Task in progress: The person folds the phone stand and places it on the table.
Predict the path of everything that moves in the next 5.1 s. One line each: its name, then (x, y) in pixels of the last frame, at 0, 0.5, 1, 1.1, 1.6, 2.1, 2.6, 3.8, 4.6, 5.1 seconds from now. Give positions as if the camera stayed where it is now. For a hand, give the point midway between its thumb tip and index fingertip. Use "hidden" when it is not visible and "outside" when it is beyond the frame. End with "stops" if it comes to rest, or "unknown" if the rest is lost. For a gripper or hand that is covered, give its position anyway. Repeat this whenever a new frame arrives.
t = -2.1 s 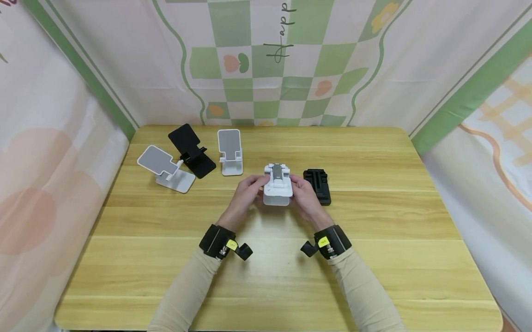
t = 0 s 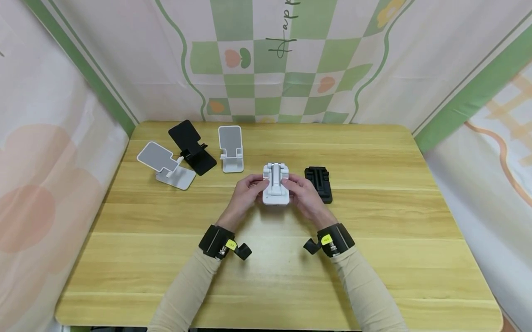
white folding phone stand: (276, 184) (276, 184) (293, 176) (301, 174) (340, 175) (342, 181) (343, 182) (344, 184) (348, 186) (348, 186)
left hand: (276, 179) (276, 180) (267, 179) (263, 179) (249, 185) (243, 187) (242, 189) (241, 189) (173, 161) (150, 151)
right hand: (290, 177) (289, 178) (309, 167) (318, 165) (358, 167) (361, 172) (361, 172) (363, 178) (373, 174) (374, 174)

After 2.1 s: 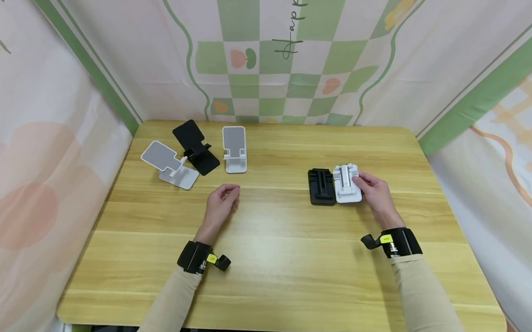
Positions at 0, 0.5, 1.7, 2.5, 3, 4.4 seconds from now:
left hand: (247, 188) (246, 190) (244, 190) (177, 161) (154, 151) (166, 156)
right hand: (365, 175) (365, 175) (367, 180) (377, 177) stops

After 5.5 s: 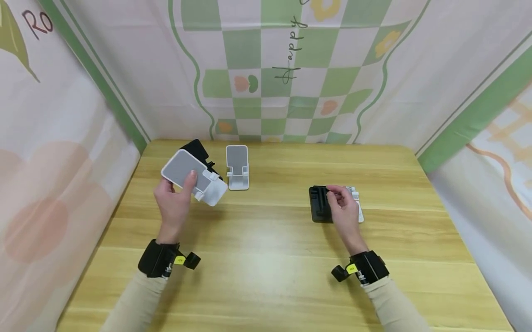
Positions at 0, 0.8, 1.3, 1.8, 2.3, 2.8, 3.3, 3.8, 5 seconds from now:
white folding phone stand: (194, 178) (253, 211) (269, 226) (272, 228) (272, 226) (272, 225) (273, 226) (272, 226) (268, 231)
left hand: (196, 169) (262, 203) (281, 217) (284, 219) (284, 218) (284, 221) (285, 220) (284, 217) (279, 216)
right hand: (338, 191) (287, 206) (282, 217) (283, 222) (283, 218) (283, 218) (284, 219) (284, 221) (279, 222)

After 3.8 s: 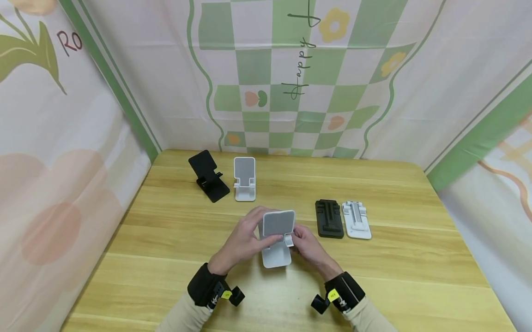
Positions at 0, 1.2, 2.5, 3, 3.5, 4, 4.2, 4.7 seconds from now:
white folding phone stand: (278, 237) (273, 242) (275, 239) (277, 237) (283, 229) stops
left hand: (290, 228) (285, 226) (285, 221) (287, 224) (293, 237) (293, 240) (295, 242) (295, 245)
right hand: (290, 232) (284, 233) (288, 228) (289, 227) (296, 222) stops

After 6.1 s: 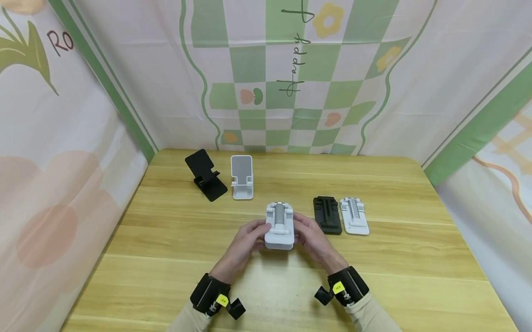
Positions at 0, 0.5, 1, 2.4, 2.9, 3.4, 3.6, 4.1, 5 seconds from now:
white folding phone stand: (279, 225) (279, 225) (277, 225) (278, 225) (323, 205) (364, 209) (377, 211) (380, 213) (375, 217)
left hand: (279, 224) (279, 224) (278, 225) (278, 226) (273, 225) (270, 226) (268, 225) (267, 226) (258, 217)
right hand: (295, 217) (296, 217) (293, 219) (295, 216) (344, 197) unknown

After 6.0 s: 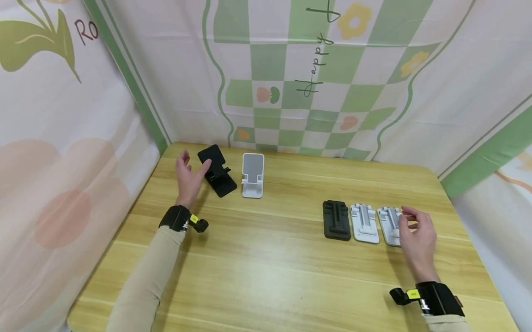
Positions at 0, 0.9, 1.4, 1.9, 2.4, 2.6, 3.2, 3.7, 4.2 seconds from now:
black folding phone stand: (217, 171) (217, 171) (215, 169) (218, 159) (240, 160) (249, 162) (275, 177) (285, 189) (287, 194)
left hand: (204, 155) (220, 160) (218, 158) (221, 148) (245, 147) (255, 150) (283, 165) (297, 177) (299, 182)
right hand: (414, 213) (401, 215) (395, 215) (382, 213) (369, 202) (361, 198) (324, 193) (306, 195) (302, 201)

